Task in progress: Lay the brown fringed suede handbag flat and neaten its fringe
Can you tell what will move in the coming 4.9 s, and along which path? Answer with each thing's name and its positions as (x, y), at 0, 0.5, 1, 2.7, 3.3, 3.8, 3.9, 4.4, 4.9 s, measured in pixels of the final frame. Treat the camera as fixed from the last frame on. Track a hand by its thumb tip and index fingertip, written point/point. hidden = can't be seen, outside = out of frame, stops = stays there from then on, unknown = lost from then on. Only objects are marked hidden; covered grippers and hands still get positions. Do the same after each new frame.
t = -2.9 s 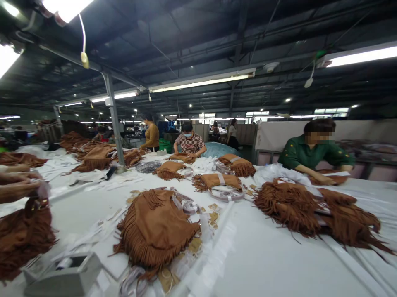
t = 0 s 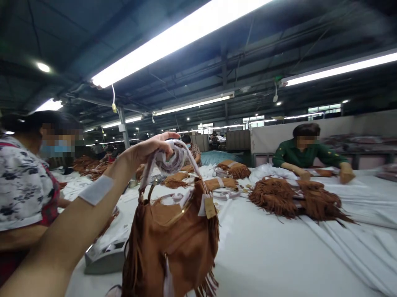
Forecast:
brown fringed suede handbag: (174, 246) outside outside (266, 287) (257, 283) (252, 266) (252, 269) (264, 290) outside
left hand: (171, 153)/(179, 137) (196, 161)/(239, 125) (255, 227)/(261, 211) (233, 240)/(231, 238) (232, 230)/(235, 234) unknown

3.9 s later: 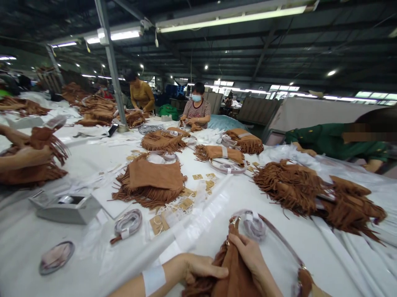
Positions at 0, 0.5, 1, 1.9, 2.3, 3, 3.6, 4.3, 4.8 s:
brown fringed suede handbag: (248, 285) outside outside outside outside outside outside outside outside
left hand: (224, 274)/(229, 286) (218, 277)/(213, 268) outside/(193, 266) outside outside unknown
right hand: (231, 234)/(228, 239) (224, 230)/(224, 235) outside outside outside unknown

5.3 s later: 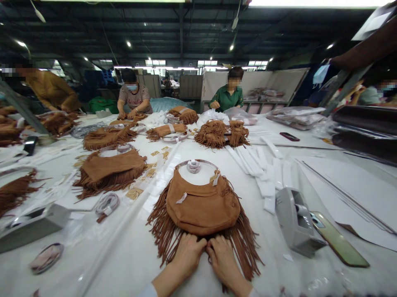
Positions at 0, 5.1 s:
right hand: (212, 246)/(209, 250) (215, 262)/(214, 268)

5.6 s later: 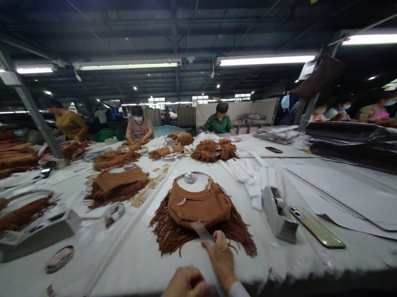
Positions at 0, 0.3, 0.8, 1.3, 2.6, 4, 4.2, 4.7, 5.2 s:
translucent white paper strip: (206, 239) (200, 231) (203, 234) (197, 232) hidden hidden hidden hidden hidden
left hand: (207, 284)/(205, 289) (188, 241)/(184, 227) (183, 235)/(183, 229) (186, 223)/(183, 228) unknown
right hand: (207, 239)/(213, 238) (205, 246)/(199, 243) (206, 256)/(200, 248) (209, 255)/(198, 244) unknown

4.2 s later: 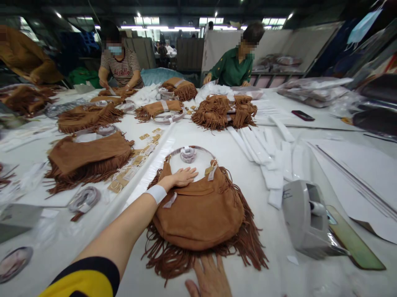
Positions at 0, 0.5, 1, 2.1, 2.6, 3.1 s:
left hand: (192, 179)/(198, 173) (193, 179)/(194, 171) (193, 177)/(192, 176) (193, 172)/(190, 171) (191, 171)/(191, 170) (192, 175)/(191, 164)
right hand: (190, 279)/(191, 257) outside/(188, 263) outside/(207, 279) unknown

